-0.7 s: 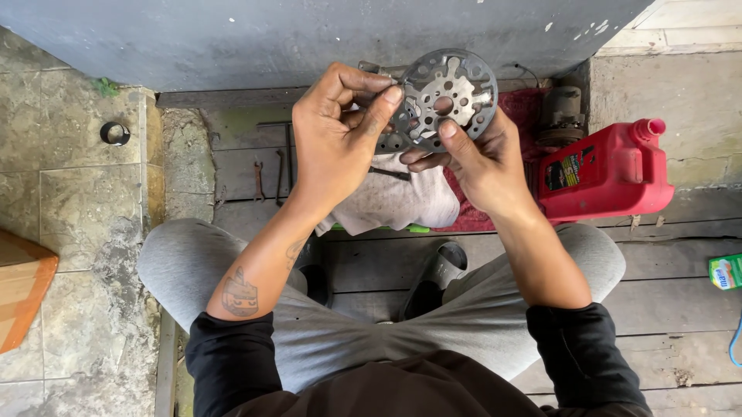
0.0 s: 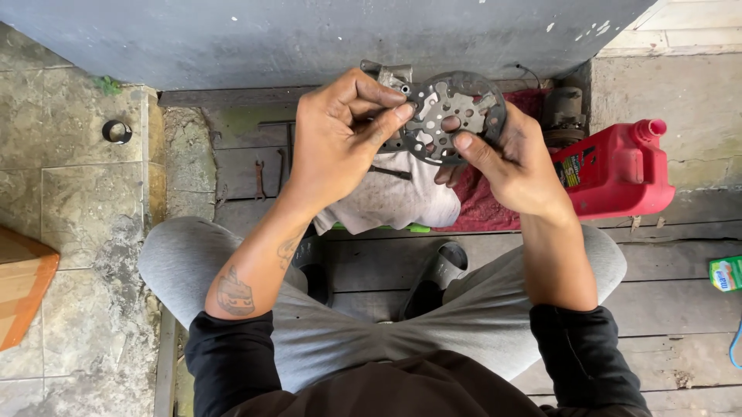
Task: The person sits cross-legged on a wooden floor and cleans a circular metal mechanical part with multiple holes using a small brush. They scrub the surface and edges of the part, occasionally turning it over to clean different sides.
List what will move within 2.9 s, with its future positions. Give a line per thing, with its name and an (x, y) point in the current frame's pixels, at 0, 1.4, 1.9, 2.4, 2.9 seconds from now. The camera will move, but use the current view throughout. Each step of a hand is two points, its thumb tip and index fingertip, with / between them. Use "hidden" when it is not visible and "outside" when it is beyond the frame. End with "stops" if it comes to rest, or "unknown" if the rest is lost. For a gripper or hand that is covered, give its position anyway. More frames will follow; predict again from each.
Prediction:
round perforated metal plate: (453, 118) (433, 125) (425, 99) (432, 104) (427, 115)
left hand: (405, 116)/(396, 108) (395, 116)/(397, 95) (376, 87)/(378, 79) (387, 89)/(377, 74) (391, 95)/(386, 86)
right hand: (457, 141)/(453, 123) (443, 144)/(447, 113) (434, 115)/(438, 95) (435, 119)/(440, 113) (430, 134)/(438, 126)

